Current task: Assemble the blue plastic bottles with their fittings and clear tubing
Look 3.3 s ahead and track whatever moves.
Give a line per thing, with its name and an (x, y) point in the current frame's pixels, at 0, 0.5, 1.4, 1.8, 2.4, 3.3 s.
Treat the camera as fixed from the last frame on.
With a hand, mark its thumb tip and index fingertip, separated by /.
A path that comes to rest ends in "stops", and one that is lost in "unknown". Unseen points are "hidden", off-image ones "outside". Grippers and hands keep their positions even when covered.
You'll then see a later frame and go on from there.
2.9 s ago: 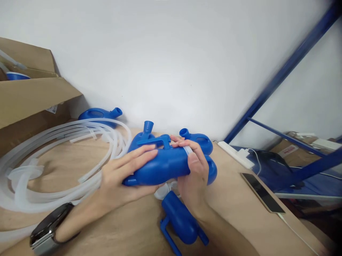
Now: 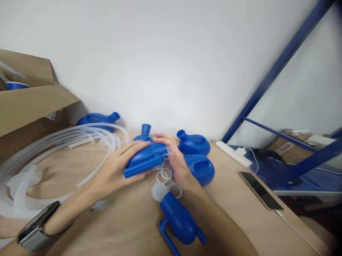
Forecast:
blue plastic bottle with handle: (147, 158) (147, 158) (148, 157) (140, 149) (140, 150) (138, 149)
clear plastic cap with tether ring: (167, 151) (167, 149) (166, 144) (156, 135) (157, 136) (153, 134)
left hand: (148, 167)/(151, 143) (149, 168)/(152, 144) (146, 164)/(150, 142) (135, 154)/(142, 133) (132, 154)/(145, 136) (121, 153)/(146, 138)
right hand: (169, 150)/(152, 140) (170, 148)/(155, 144) (166, 151)/(168, 158) (157, 152)/(157, 146) (156, 153)/(154, 154) (154, 153)/(155, 148)

